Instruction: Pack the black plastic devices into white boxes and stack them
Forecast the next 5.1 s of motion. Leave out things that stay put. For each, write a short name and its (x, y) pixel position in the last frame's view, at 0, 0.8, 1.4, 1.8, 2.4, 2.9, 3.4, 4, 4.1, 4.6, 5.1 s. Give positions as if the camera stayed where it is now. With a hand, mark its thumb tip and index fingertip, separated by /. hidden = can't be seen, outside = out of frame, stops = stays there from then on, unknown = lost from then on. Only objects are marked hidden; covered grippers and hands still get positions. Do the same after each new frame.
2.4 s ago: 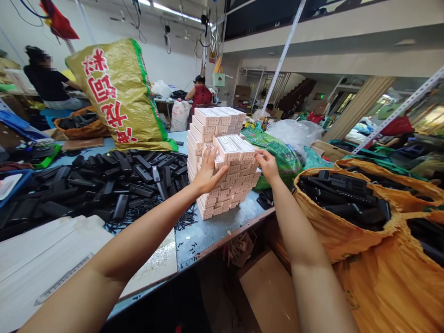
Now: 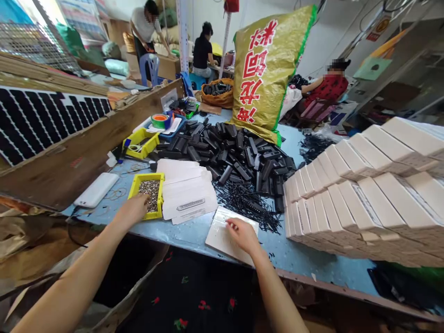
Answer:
black plastic device: hidden (234, 224) (235, 224) (233, 228) (248, 232) (243, 226) (243, 226) (243, 226) (243, 226) (243, 233) (226, 222)
white carton box: (189, 203) (189, 203) (189, 203) (189, 203) (191, 204) (196, 238) (201, 253) (204, 246) (204, 248) (191, 250) (211, 220)
left hand: (148, 203)/(150, 202) (184, 212)/(184, 213) (219, 229)/(212, 223) (219, 234)/(209, 232) (189, 216)/(191, 202) (206, 243)/(211, 228) (209, 262)/(215, 231) (215, 255)/(213, 211) (217, 257)/(219, 214) (204, 239)/(205, 214) (198, 217)/(205, 219)
right hand: (232, 223)/(226, 222) (246, 210)/(243, 208) (255, 216)/(249, 217) (251, 218)/(246, 220) (243, 224)/(244, 224) (209, 229)/(208, 216) (219, 231)/(214, 221) (213, 234)/(209, 224) (218, 237)/(213, 226) (247, 238)/(234, 231) (218, 234)/(234, 218)

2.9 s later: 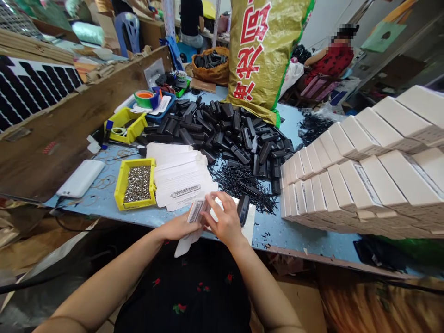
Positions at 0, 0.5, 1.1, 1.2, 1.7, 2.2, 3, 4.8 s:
black plastic device: (243, 209) (243, 209) (243, 209) (243, 209) (241, 215) (223, 207) hidden hidden
white carton box: (192, 223) (198, 238) (201, 231) (201, 233) (188, 234) (207, 205) (200, 205) (268, 246)
left hand: (203, 227)/(208, 212) (206, 245)/(212, 215) (212, 238)/(210, 195) (215, 240)/(216, 198) (201, 223)/(202, 198) (194, 202)/(201, 203) (202, 216)/(199, 192) (229, 232)/(231, 209)
right hand: (206, 214)/(204, 201) (217, 216)/(211, 205) (210, 219)/(205, 209) (215, 221)/(209, 210) (244, 220)/(231, 214) (215, 218)/(232, 201) (216, 194)/(215, 184) (261, 269)/(279, 234)

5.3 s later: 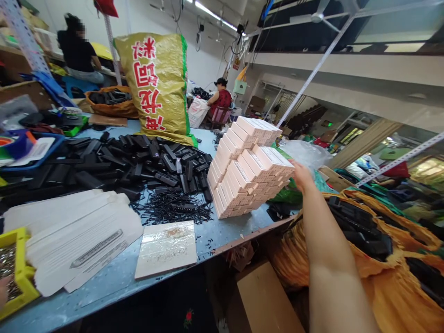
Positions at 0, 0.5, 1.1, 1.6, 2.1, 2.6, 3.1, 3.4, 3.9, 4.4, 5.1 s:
black plastic device: hidden hidden (177, 205) (168, 243) (159, 234) (164, 249) (160, 239) (162, 234) (162, 234) (170, 230) (118, 257)
white carton box: (94, 245) (94, 245) (94, 245) (94, 245) (94, 245) (95, 247) (99, 262) (113, 282) (125, 293) (107, 304) (107, 270)
right hand: (288, 159)/(285, 160) (224, 173)/(217, 176) (179, 210)/(178, 206) (171, 240)/(174, 234) (172, 218)/(170, 220) (150, 247)/(155, 246) (152, 238)/(152, 224) (119, 281)/(122, 278) (134, 280)/(123, 267) (155, 259)/(140, 254) (126, 250)/(126, 232)

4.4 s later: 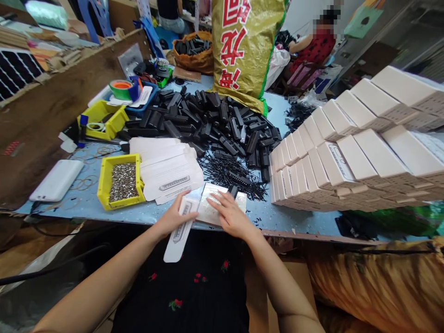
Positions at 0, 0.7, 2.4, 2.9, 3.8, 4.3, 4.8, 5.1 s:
black plastic device: (231, 195) (196, 202) hidden hidden hidden hidden hidden hidden
white carton box: (181, 228) (185, 206) (187, 197) outside hidden hidden hidden hidden
black plastic device: hidden hidden hidden hidden (248, 185) (255, 180) (230, 198) (229, 197)
left hand: (197, 212)/(191, 191) (192, 216)/(179, 195) (195, 203)/(184, 177) unknown
right hand: (215, 213)/(204, 203) (201, 199)/(200, 183) (183, 209)/(184, 191) outside (243, 183)/(243, 175) (262, 178)/(264, 171) (241, 190)/(238, 191) (247, 186)/(243, 188)

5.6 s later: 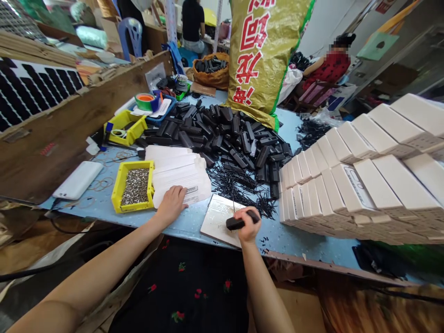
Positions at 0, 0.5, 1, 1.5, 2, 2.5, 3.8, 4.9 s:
black plastic device: (242, 219) (242, 219) (243, 219) (243, 219) (243, 219) (229, 219) hidden hidden
white carton box: (182, 189) (184, 190) (180, 240) (194, 247) (192, 235) (197, 214) (202, 216) outside
left hand: (185, 203)/(188, 190) (187, 203)/(188, 198) (196, 246)/(200, 215) (207, 248)/(211, 219) (209, 232)/(205, 195) (188, 205)/(196, 205) (205, 223)/(200, 196) unknown
right hand: (240, 212)/(241, 214) (247, 208)/(252, 205) (196, 235)/(200, 234) (211, 223)/(204, 212) (216, 225)/(207, 211) (226, 226)/(235, 212) (203, 213)/(198, 203) outside

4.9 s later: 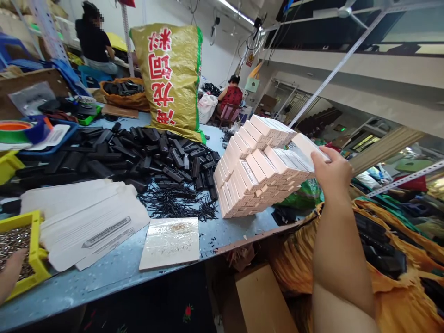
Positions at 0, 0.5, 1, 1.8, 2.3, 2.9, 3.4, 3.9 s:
black plastic device: hidden hidden (187, 180) (158, 226) (166, 235) (151, 230) stops
white carton box: (103, 228) (103, 228) (103, 228) (103, 228) (101, 229) (117, 262) (120, 275) (127, 266)
right hand: (310, 148)/(319, 149) (178, 187)/(179, 184) (187, 192)/(186, 189) (170, 214)/(171, 218) (160, 241)/(163, 241) (129, 258)/(129, 253) (140, 250)/(132, 241) (144, 244)/(133, 239)

